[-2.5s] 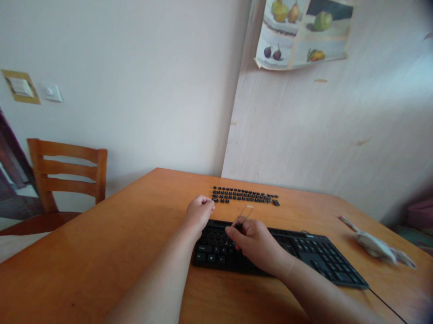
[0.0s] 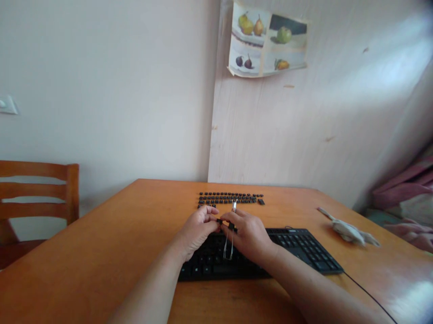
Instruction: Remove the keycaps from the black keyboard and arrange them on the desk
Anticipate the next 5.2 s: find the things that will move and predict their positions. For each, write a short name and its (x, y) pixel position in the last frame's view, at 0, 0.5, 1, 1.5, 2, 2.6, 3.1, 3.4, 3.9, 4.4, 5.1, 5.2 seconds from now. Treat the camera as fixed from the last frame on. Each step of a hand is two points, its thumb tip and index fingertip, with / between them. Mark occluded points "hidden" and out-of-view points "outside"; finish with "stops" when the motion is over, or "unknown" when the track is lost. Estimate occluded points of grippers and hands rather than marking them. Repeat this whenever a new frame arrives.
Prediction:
wire keycap puller with black handle: (231, 228) (237, 204) (226, 205) (226, 205) (226, 205) (251, 208) (257, 214) (255, 215) (250, 224) (237, 235) (230, 237) (232, 236)
black keycap: (220, 221) (228, 206) (220, 207) stops
left hand: (221, 224)/(220, 214) (195, 209)/(194, 210) (193, 211)/(193, 213) (194, 212)/(195, 215) (194, 212)/(195, 214) (195, 212)/(194, 214) (195, 212)/(192, 212) (197, 206)/(194, 209) (200, 195)/(197, 200) (205, 197)/(203, 205) (220, 201)/(216, 210) (226, 206)/(221, 214)
right hand: (224, 227)/(221, 222) (232, 207)/(230, 204) (223, 208)/(221, 205) (223, 207)/(221, 205) (222, 207)/(221, 204) (240, 207)/(236, 212) (247, 209)/(249, 216) (244, 212)/(245, 219) (237, 222)/(242, 230) (225, 234)/(233, 242) (220, 239)/(226, 243) (223, 239)/(228, 244)

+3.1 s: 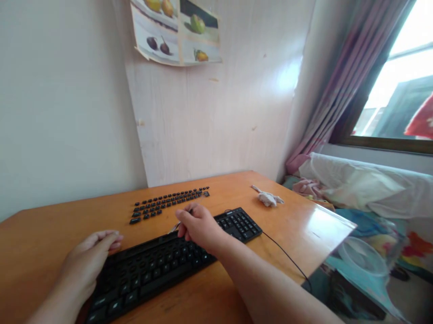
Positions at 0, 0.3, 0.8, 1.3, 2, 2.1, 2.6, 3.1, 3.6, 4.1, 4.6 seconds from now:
wire keycap puller with black handle: (189, 214) (189, 216) (181, 227) (167, 245) (162, 249) (164, 248) (169, 244) (181, 229) (186, 223) (184, 223) (178, 229)
black keycap: hidden hidden hidden hidden hidden hidden hidden (146, 252) (155, 235) (154, 227) (155, 227)
left hand: (120, 234)/(119, 235) (125, 225)/(123, 230) (128, 210)/(128, 217) (136, 211)/(137, 220) (153, 211)/(151, 222) (160, 215)/(157, 225) (167, 225)/(163, 233) (167, 225)/(164, 233) (168, 235)/(175, 230) (166, 230)/(172, 211) (166, 226)/(171, 211)
right hand: (177, 213)/(180, 220) (175, 216)/(180, 223) (165, 231)/(173, 237) (153, 249)/(164, 254) (150, 257)/(158, 258) (153, 255)/(160, 258) (160, 249)/(164, 253) (170, 230)/(174, 238) (175, 220)/(181, 228) (174, 219)/(174, 211) (168, 230)/(169, 225)

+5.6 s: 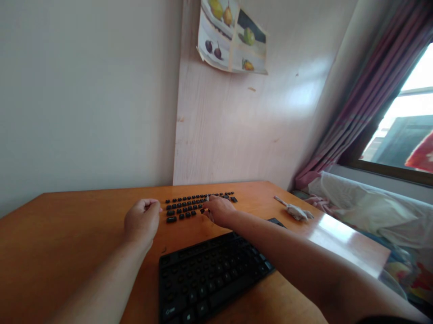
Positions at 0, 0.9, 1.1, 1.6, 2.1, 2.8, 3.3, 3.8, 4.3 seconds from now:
wire keycap puller with black handle: (208, 208) (204, 208) (205, 208) (216, 206) (232, 240) (229, 250) (236, 246) (249, 228) (245, 235)
left hand: (159, 203)/(159, 204) (160, 207)/(160, 208) (160, 207)/(161, 208) (161, 207)/(162, 209) (169, 205)/(168, 207) (205, 220)/(205, 222) (212, 229)/(210, 235) (218, 235)/(222, 231) (227, 238)/(224, 231)
right hand: (205, 213)/(205, 210) (202, 213)/(201, 211) (201, 213)/(201, 210) (211, 208)/(209, 206) (222, 242)/(225, 250) (218, 255)/(224, 262) (224, 246)/(229, 254) (238, 224)/(241, 233) (233, 233)/(231, 234)

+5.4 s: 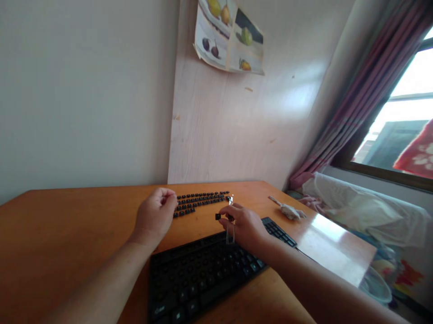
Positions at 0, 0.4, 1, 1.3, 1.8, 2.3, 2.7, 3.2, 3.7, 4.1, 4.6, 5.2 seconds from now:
wire keycap puller with black handle: (231, 218) (212, 204) (206, 207) (206, 207) (206, 207) (205, 207) (211, 203) (235, 236) (234, 245) (229, 251) (233, 247) (247, 228)
black keycap: (218, 216) (202, 207) (198, 209) stops
left hand: (177, 197)/(175, 198) (153, 199)/(152, 200) (154, 201)/(154, 204) (155, 202)/(154, 204) (155, 203)/(155, 206) (156, 203)/(156, 206) (158, 203)/(157, 206) (181, 207)/(181, 208) (195, 217)/(195, 220) (200, 223)/(200, 227) (207, 232)/(207, 236) (213, 236)/(215, 233)
right hand: (222, 221)/(220, 216) (206, 210)/(204, 207) (202, 211)/(199, 208) (201, 211)/(198, 207) (202, 211)/(200, 209) (202, 212)/(199, 209) (202, 207)/(201, 204) (223, 234)/(227, 243) (222, 250)/(228, 258) (220, 254)/(224, 261) (221, 254)/(226, 259) (233, 226)/(238, 236)

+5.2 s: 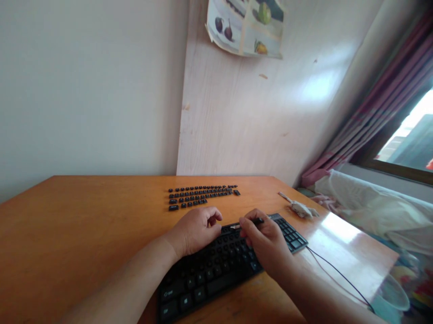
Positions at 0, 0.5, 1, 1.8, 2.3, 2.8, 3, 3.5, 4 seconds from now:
wire keycap puller with black handle: (256, 222) (249, 225) (242, 232) (223, 199) (218, 199) (217, 200) (217, 200) (237, 189) (275, 193)
black keycap: (227, 229) (227, 221) (225, 222) (214, 199) (210, 200) stops
left hand: (220, 228)/(222, 224) (230, 226)/(228, 223) (228, 227)/(225, 215) (171, 189)/(169, 189) (172, 191)/(171, 192) (171, 191)/(171, 192) (171, 192)/(170, 193) (170, 193)/(169, 193) (165, 194)/(162, 195)
right hand: (241, 219)/(246, 230) (236, 223)/(232, 220) (233, 229)/(225, 222) (218, 202)/(215, 198) (214, 202)/(211, 199) (213, 202)/(209, 199) (213, 202)/(209, 198) (228, 189)/(225, 189) (263, 190)/(262, 193)

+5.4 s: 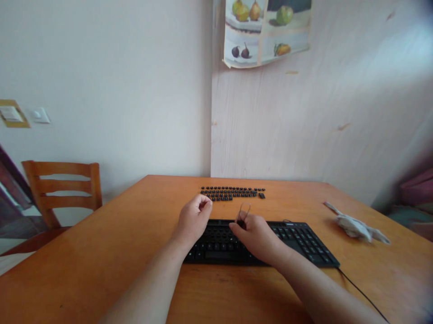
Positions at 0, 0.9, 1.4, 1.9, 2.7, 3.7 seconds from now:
wire keycap puller with black handle: (242, 223) (245, 217) (251, 211) (247, 217) (253, 197) (240, 198)
black keycap: hidden hidden (234, 220) (228, 217) (245, 198) (234, 199)
left hand: (210, 203)/(211, 205) (224, 226)/(226, 224) (234, 222)/(235, 217) (228, 219)/(227, 210) (211, 203)/(209, 203) (208, 201)/(206, 202)
right hand: (233, 225)/(236, 231) (238, 221)/(241, 230) (239, 208)/(242, 216) (237, 213)/(232, 207) (248, 199)/(247, 197) (237, 200)/(237, 199)

